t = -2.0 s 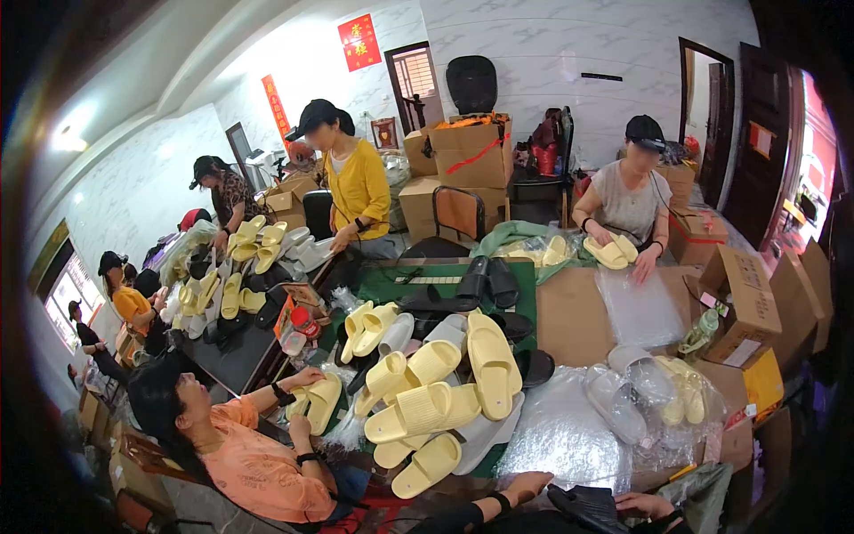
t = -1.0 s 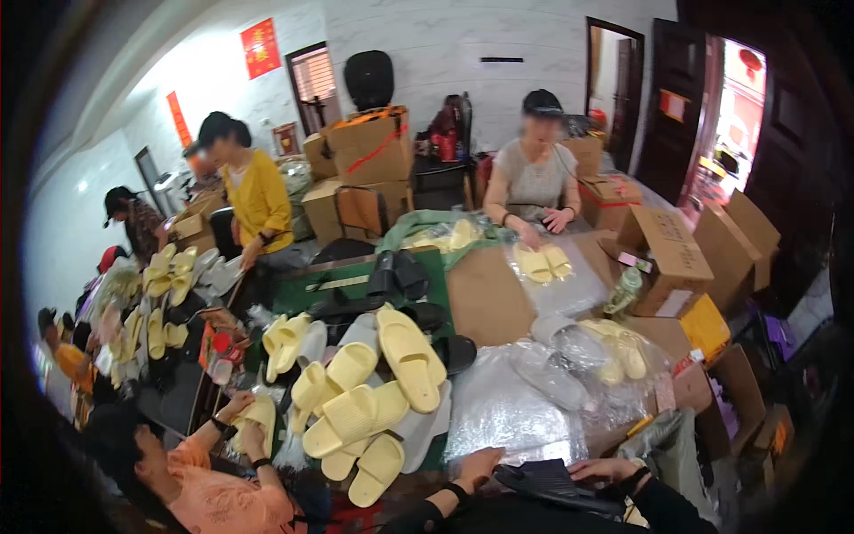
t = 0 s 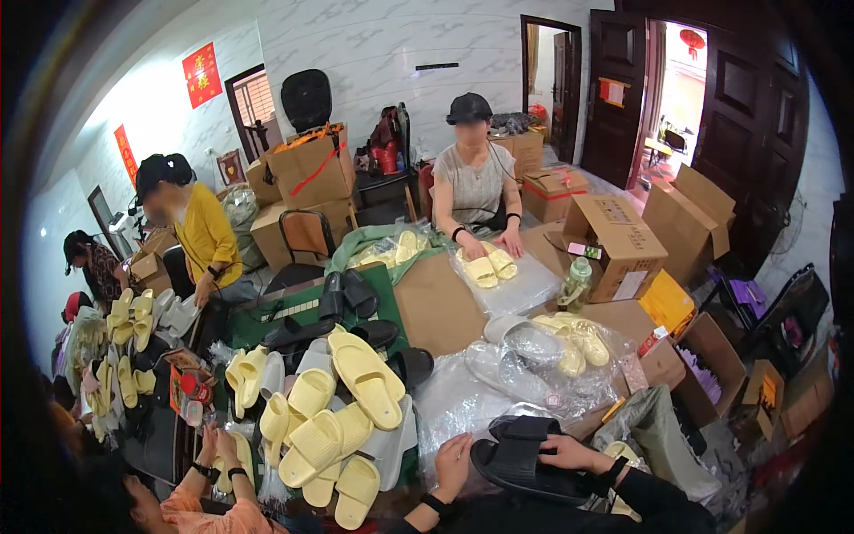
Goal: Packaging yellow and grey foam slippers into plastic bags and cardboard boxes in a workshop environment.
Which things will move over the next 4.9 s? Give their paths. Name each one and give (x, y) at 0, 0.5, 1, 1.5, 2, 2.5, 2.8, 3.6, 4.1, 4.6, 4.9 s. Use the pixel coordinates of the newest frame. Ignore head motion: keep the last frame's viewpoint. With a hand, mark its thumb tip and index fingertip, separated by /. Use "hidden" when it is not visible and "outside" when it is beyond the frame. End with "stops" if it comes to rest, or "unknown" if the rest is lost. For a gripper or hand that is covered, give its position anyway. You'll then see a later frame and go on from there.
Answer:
pair of black slippers: (524, 457) (532, 446) (532, 439) (523, 444) (521, 445) (536, 455) (536, 450) (513, 429) (496, 413) (499, 413) (500, 401)
clear plastic bag: (474, 407) (470, 404) (461, 411) (461, 408) (470, 407) (471, 413) (468, 412) (478, 417) (482, 406) (489, 412) (491, 412)
left hand: (470, 441)/(470, 436) (494, 451)/(495, 441) (496, 448)/(499, 423) (487, 440)/(487, 432) (475, 430)/(477, 415) (487, 448)/(490, 431) (497, 454)/(499, 437) (523, 449)/(522, 435) (510, 425)/(507, 413) (520, 449)/(527, 435) (518, 460)/(530, 443)
right hand: (538, 460)/(534, 451) (530, 452)/(536, 445) (526, 457)/(530, 443) (529, 467)/(533, 453) (527, 463)/(529, 450) (548, 461)/(548, 452) (549, 460)/(547, 451) (527, 453)/(526, 437) (507, 459)/(508, 439) (510, 458)/(510, 437) (510, 444)/(507, 430)

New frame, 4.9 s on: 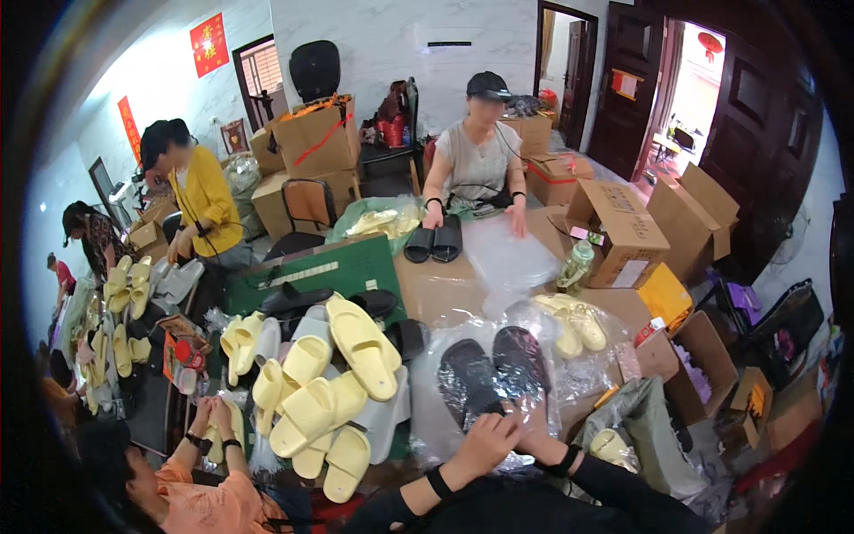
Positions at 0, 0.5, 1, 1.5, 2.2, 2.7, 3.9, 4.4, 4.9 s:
pair of black slippers: (495, 378) (484, 367) (495, 420) (493, 419) (477, 410) (474, 425) (492, 407) (474, 416) (470, 329)
clear plastic bag: (487, 387) (486, 388) (491, 410) (490, 416) (483, 410) (486, 419) (500, 415) (499, 419) (482, 321)
left hand: (511, 438)/(524, 421) (531, 468)/(541, 460) (476, 400)/(473, 403) (474, 391)/(472, 395) (451, 394)/(454, 400) (455, 389)/(455, 398) (424, 437)/(424, 433) (401, 419)/(395, 413) (449, 357)/(449, 350)
right hand: (503, 423)/(501, 408) (477, 390)/(486, 380) (500, 412)/(492, 389) (544, 412)/(545, 415) (514, 369)/(515, 388) (509, 405)/(524, 361) (532, 372)/(520, 370) (522, 358)/(513, 361) (530, 275)/(523, 273)

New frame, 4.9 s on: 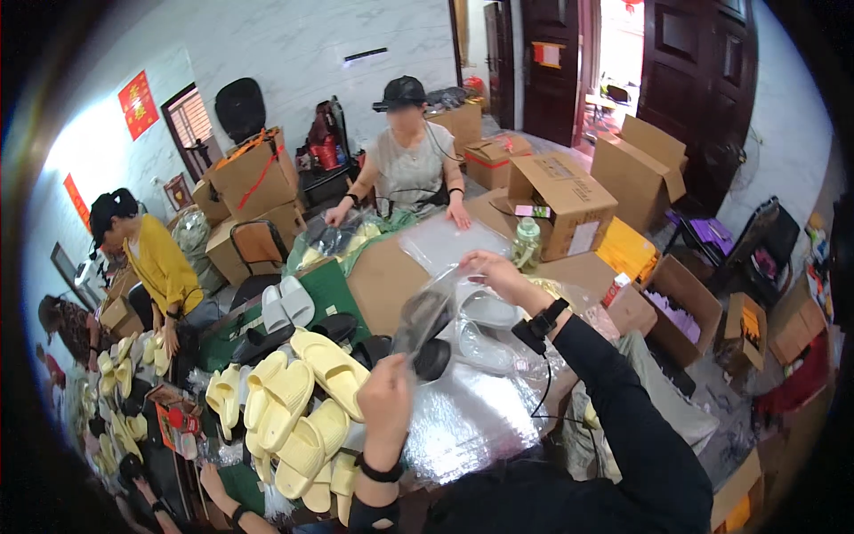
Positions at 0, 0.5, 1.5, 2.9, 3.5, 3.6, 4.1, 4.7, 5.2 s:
clear plastic bag: (435, 323) (456, 333) stops
left hand: (406, 368)/(404, 361) (500, 414)/(503, 396) (491, 420)/(503, 404) (486, 422)/(492, 430) (484, 424)/(491, 431) (485, 424)/(493, 429) (479, 429)/(482, 436) (473, 424)/(478, 431) (474, 426)/(487, 431)
right hand: (472, 267)/(465, 266) (515, 288)/(511, 283) (485, 466)/(493, 443) (470, 497)/(483, 473) (465, 497)/(477, 473) (465, 498)/(478, 473) (460, 500)/(473, 477) stops

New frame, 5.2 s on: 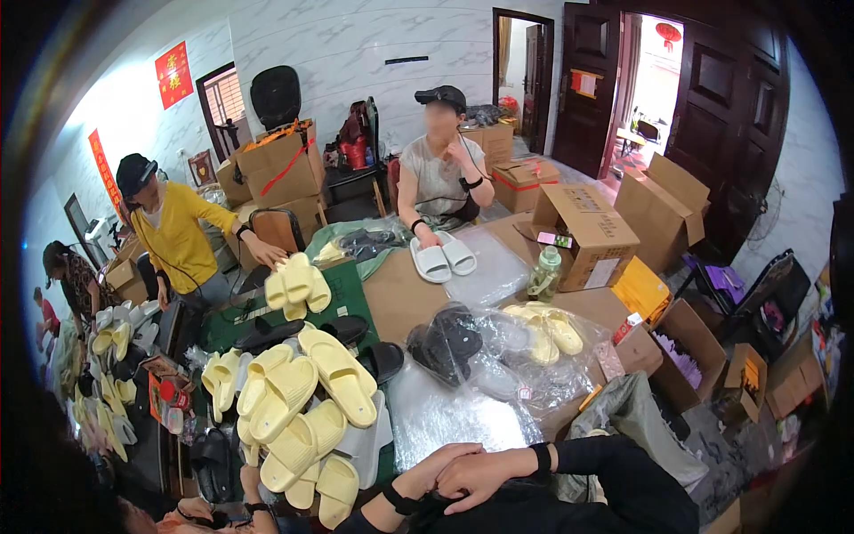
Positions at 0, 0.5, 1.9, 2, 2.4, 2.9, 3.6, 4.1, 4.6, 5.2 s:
pair of yellow slippers: (276, 390) (276, 390) (276, 390) (276, 390) (276, 390) (276, 390) (276, 390) (276, 390) (286, 380) (366, 347)
left hand: (475, 446)/(486, 453) (476, 446)/(484, 453) (476, 447)/(482, 454) (474, 446)/(481, 452) (474, 452)/(483, 458) (438, 448)/(442, 453) (416, 434)/(413, 423) (315, 416)/(293, 406) (277, 380)/(265, 372) (346, 362)/(346, 355)
right hand: (450, 510)/(466, 491) (450, 511)/(465, 493) (450, 513)/(465, 495) (449, 512)/(464, 494) (451, 515)/(464, 496) (475, 400)/(484, 382) (453, 477)/(441, 465) (450, 468)/(441, 463) (465, 470)/(459, 467) (463, 476)/(459, 467)

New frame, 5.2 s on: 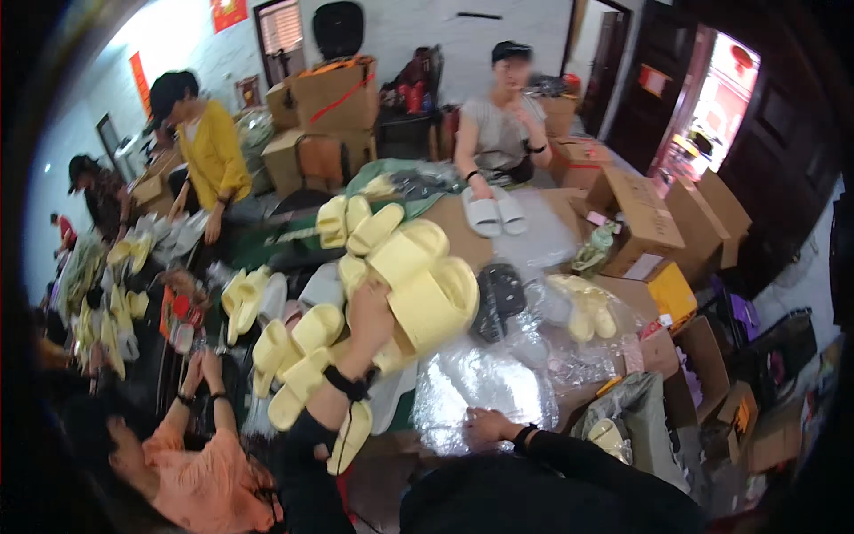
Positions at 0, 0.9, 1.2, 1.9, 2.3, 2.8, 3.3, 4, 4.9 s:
pair of black slippers: (498, 299) (498, 299) (498, 299) (512, 319) (519, 325) (519, 339) (526, 342) (532, 338) (519, 312)
clear plastic bag: (519, 312) (519, 312) (519, 312) (522, 320) (531, 321) (525, 339) (534, 342) (538, 336) (527, 311)
pair of yellow slippers: (414, 291) (476, 405) (473, 411) stops
bagged grey slippers: (538, 323) (538, 323) (538, 323) hidden hidden (538, 301) (544, 301) (543, 291) (541, 270)
left hand: (391, 304)/(392, 295) (474, 420)/(471, 398) (475, 440)/(470, 412) (465, 441)/(461, 414) (464, 441)/(461, 415) (460, 445)/(459, 429) (460, 441)/(459, 429) (470, 436)/(469, 425) (464, 443)/(460, 432)
right hand: (470, 441)/(467, 431) (535, 354)/(539, 350) (510, 324)/(516, 327) (569, 326)/(575, 328) (562, 307)/(564, 304) (584, 335)/(589, 339) (587, 349)/(582, 352) (587, 349)/(583, 350) (593, 319)/(592, 302)

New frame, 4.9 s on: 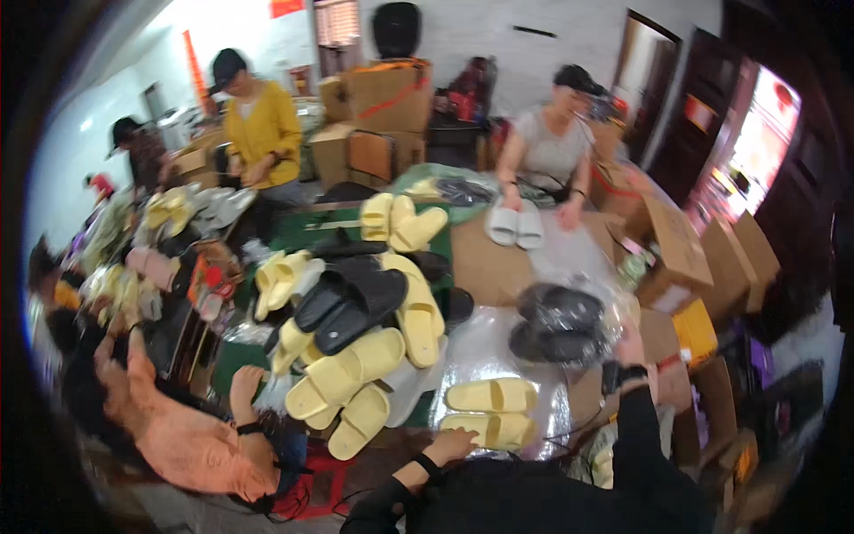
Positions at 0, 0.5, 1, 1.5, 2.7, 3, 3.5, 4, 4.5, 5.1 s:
pair of black slippers: (556, 324) (635, 328) (684, 476) (616, 519) (582, 497) (582, 506) (596, 504) (590, 506) hidden hidden
clear plastic bag: (564, 324) (637, 330) (678, 471) (613, 511) (583, 493) (582, 505) (596, 502) (589, 505) hidden hidden
bagged grey slippers: (583, 287) (669, 272) (718, 428) (641, 467) (608, 470) (606, 470) (618, 468) (601, 479) hidden hidden
bagged yellow slippers: (619, 314) (709, 288) (771, 418) (697, 474) (648, 466) (648, 464) (655, 468) (639, 480) (612, 487) (621, 491)
grey-green woven sack: (689, 431) (689, 431) outside outside (675, 520) (673, 522) (685, 525) (690, 525) (689, 516) (620, 510)
left hand: (481, 445)/(478, 434) (492, 462)/(499, 455) (559, 511)/(583, 499) (556, 512)/(555, 509) (546, 507)/(546, 504) (545, 521)/(546, 515) (564, 522)/(570, 519) (566, 515)/(573, 515) (570, 528)/(574, 529) (561, 498)/(581, 485)
right hand: (626, 342)/(627, 326) (694, 375)/(706, 344) (743, 487)/(749, 466) outside/(673, 527) (606, 507)/(614, 493) (608, 501)/(616, 492) (638, 503)/(617, 502) outside/(612, 521) outside/(578, 531) (620, 470)/(622, 462)

